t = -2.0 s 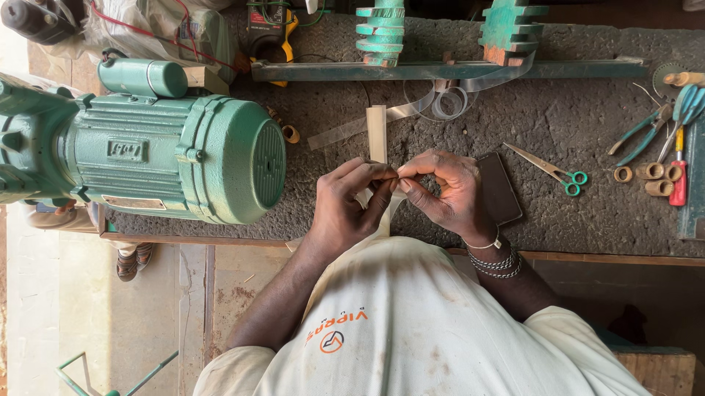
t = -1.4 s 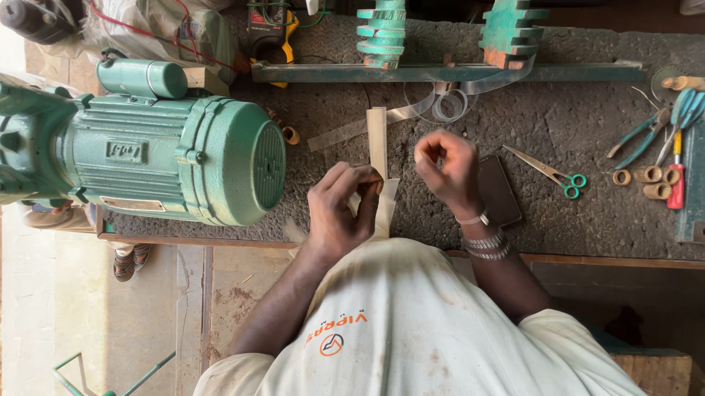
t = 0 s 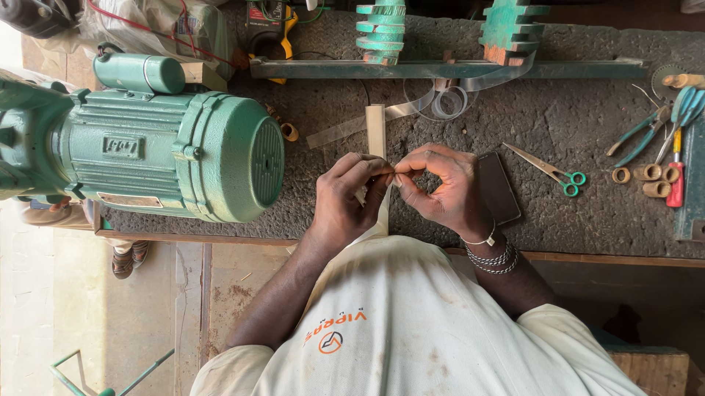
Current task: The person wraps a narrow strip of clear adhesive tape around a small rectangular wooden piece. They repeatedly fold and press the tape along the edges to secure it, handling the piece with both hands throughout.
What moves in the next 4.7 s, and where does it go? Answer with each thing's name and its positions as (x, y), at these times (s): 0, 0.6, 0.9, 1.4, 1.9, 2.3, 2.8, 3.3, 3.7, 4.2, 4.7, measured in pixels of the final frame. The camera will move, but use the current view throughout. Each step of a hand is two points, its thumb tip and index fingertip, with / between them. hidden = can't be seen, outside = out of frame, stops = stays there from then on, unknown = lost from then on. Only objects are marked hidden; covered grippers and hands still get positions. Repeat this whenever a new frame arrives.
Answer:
bunch of translucent plastic strips: (377, 220) (373, 217) (361, 217) (373, 220) (376, 220) (372, 217) (352, 224) (374, 221) (378, 217) (372, 217) (344, 226)
left hand: (388, 176)/(388, 168) (370, 177)/(373, 173) (354, 186)/(348, 176) (395, 183)/(392, 172) (390, 186)/(392, 177) (362, 180)/(365, 182) (348, 202)/(336, 186) (383, 186)/(383, 178) (386, 188)/(386, 181) (374, 193)/(378, 186) (302, 190)/(303, 188)
right hand: (398, 175)/(401, 167) (393, 145)/(395, 140) (382, 173)/(382, 168) (406, 185)/(409, 172) (400, 184)/(407, 178) (412, 148)/(416, 152) (384, 170)/(388, 152) (396, 189)/(400, 171) (394, 190)/(396, 178) (402, 182)/(409, 182) (374, 159)/(373, 148)

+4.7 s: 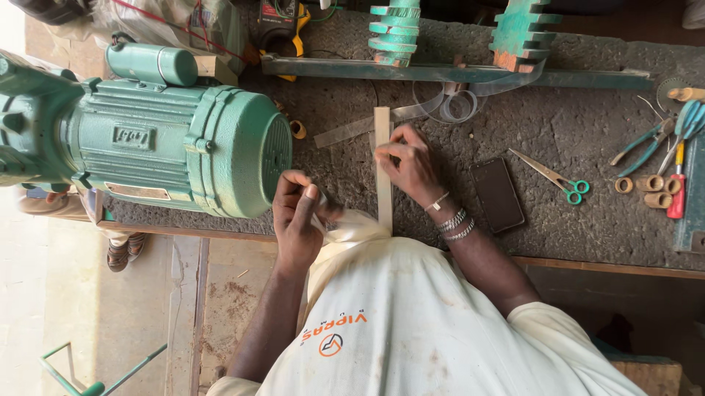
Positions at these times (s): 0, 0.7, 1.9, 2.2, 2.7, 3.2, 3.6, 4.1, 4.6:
bunch of translucent plastic strips: (350, 225) (368, 226) (385, 211) (365, 219) (372, 223) (382, 219) (385, 220) (370, 221) (374, 227)
left hand: (310, 188)/(310, 186) (382, 188)/(375, 160) (373, 182)/(376, 181) (357, 175)/(356, 177) (381, 186)/(376, 167) (392, 184)/(388, 176) (392, 186)/(394, 177) (367, 180)/(365, 179) (395, 196)/(384, 170)
right hand: (379, 161)/(378, 150) (397, 197)/(418, 147) (410, 172)/(416, 174) (386, 153)/(386, 142) (399, 189)/(412, 150) (402, 182)/(403, 171) (399, 186)/(405, 179) (388, 153)/(387, 143) (406, 182)/(416, 155)

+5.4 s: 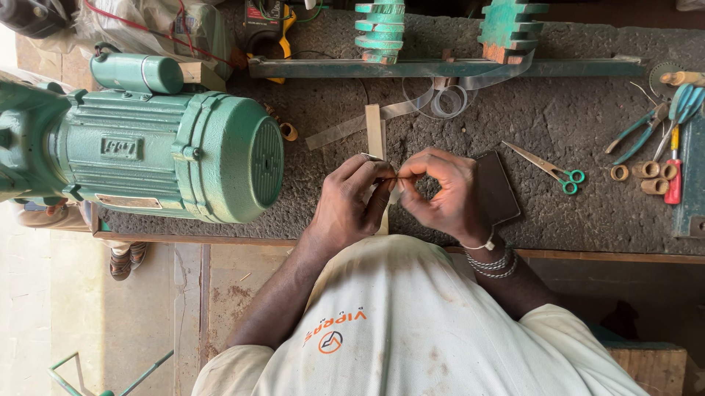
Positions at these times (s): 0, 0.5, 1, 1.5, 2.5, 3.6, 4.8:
bunch of translucent plastic strips: (380, 218) (362, 218) (369, 224) (375, 224) (372, 213) (379, 217) (364, 227)
left hand: (388, 183)/(389, 175) (351, 177)/(350, 177) (379, 193)/(370, 169) (390, 190)/(385, 182) (359, 186)/(358, 185) (388, 185)/(386, 178) (374, 189)/(370, 177)
right hand: (399, 182)/(404, 176) (385, 148)/(387, 136) (398, 194)/(409, 162) (400, 189)/(403, 176) (374, 151)/(376, 137) (397, 184)/(400, 174) (399, 180)/(411, 148)

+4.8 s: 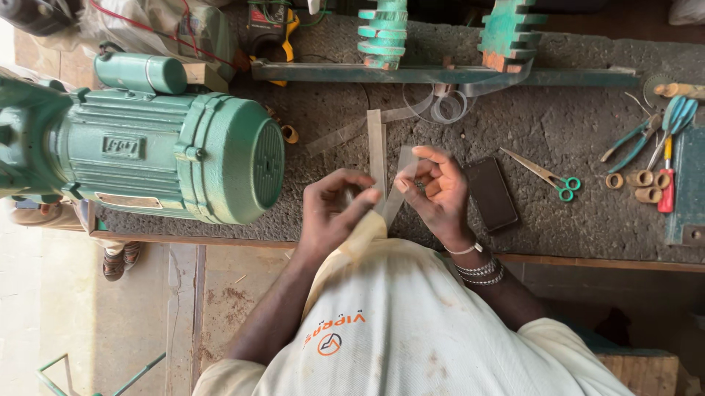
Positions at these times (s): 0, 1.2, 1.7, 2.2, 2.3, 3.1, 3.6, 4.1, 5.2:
bunch of translucent plastic strips: (366, 231) (382, 221) (368, 216) (371, 230) (374, 230) (383, 222) (370, 219) (365, 221) (361, 222)
left hand: (375, 193)/(372, 181) (389, 183)/(393, 175) (359, 184)/(355, 184) (388, 181)/(387, 168) (394, 180)/(392, 170) (392, 184)/(398, 175) (364, 174)/(366, 175) (372, 186)/(360, 176) (362, 168)/(354, 152)
right hand: (400, 184)/(412, 153) (408, 182)/(415, 177) (373, 164)/(377, 151) (403, 185)/(414, 156) (406, 185)/(414, 162) (407, 184)/(413, 178) (385, 152)/(387, 139) (394, 176)/(398, 165) (373, 158)/(380, 135)

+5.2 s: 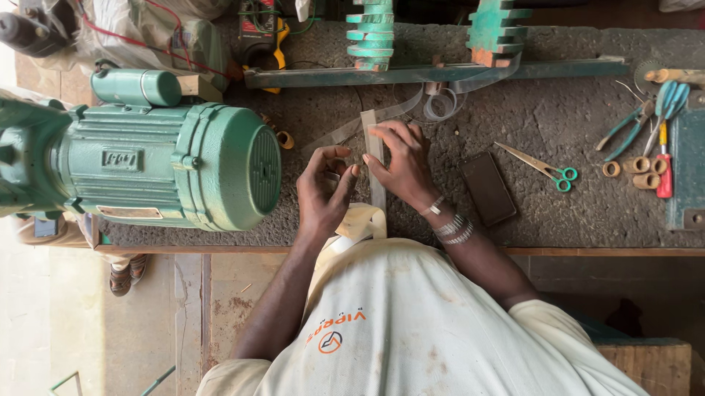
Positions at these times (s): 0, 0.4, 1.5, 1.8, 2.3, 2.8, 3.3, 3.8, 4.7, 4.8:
bunch of translucent plastic strips: (359, 223) (355, 222) (362, 228) (367, 227) (374, 225) (379, 225) (365, 221) (363, 226) (372, 222) (374, 222)
translucent plastic strip: hidden hidden (376, 143) (376, 143) (376, 143) (376, 143) (374, 150) (380, 193) (385, 192) (386, 192)
left hand: (358, 170)/(348, 155) (357, 176)/(350, 166) (376, 168)/(373, 160) (382, 170)/(379, 165) (383, 171)/(381, 165) (380, 178)/(383, 169) (354, 175)/(354, 174) (373, 178)/(363, 161) (380, 176)/(378, 169) (378, 175)/(377, 166)
right hand: (369, 159)/(374, 136) (372, 162)/(375, 151) (388, 178)/(395, 152) (393, 176)/(395, 164) (391, 173)/(394, 164) (396, 177)/(404, 174) (371, 149)/(380, 131) (383, 171)/(391, 147) (388, 175)/(389, 168) (391, 172)/(391, 166)

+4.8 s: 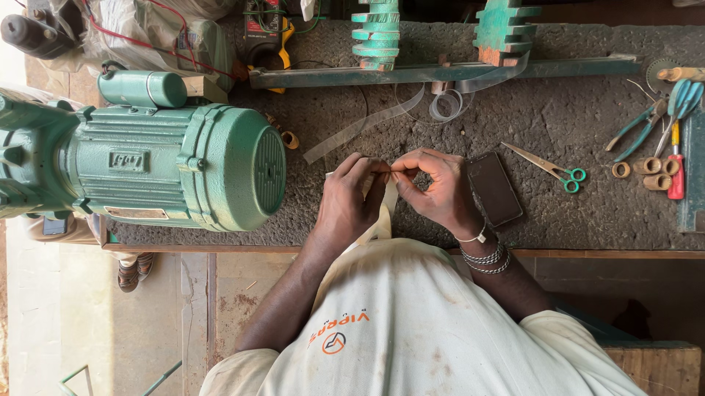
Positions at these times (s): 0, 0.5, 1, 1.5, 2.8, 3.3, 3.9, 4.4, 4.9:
bunch of translucent plastic strips: (379, 223) (380, 215) (382, 199) (379, 175) (384, 175) (384, 179) (367, 174) (388, 198) (379, 173)
left hand: (383, 176)/(383, 167) (371, 170)/(373, 169) (387, 126)/(381, 105) (365, 220)/(361, 179) (358, 124)/(382, 135) (394, 136)/(391, 127) (349, 123)/(356, 120) (362, 167)/(381, 164) (364, 142)/(359, 112)
right hand: (396, 173)/(397, 168) (413, 160)/(418, 162) (430, 163)/(373, 169) (423, 157)/(373, 168) (392, 155)/(394, 117) (406, 146)/(413, 101) (379, 209)/(371, 205) (405, 219)/(392, 220) (409, 229)/(391, 222)

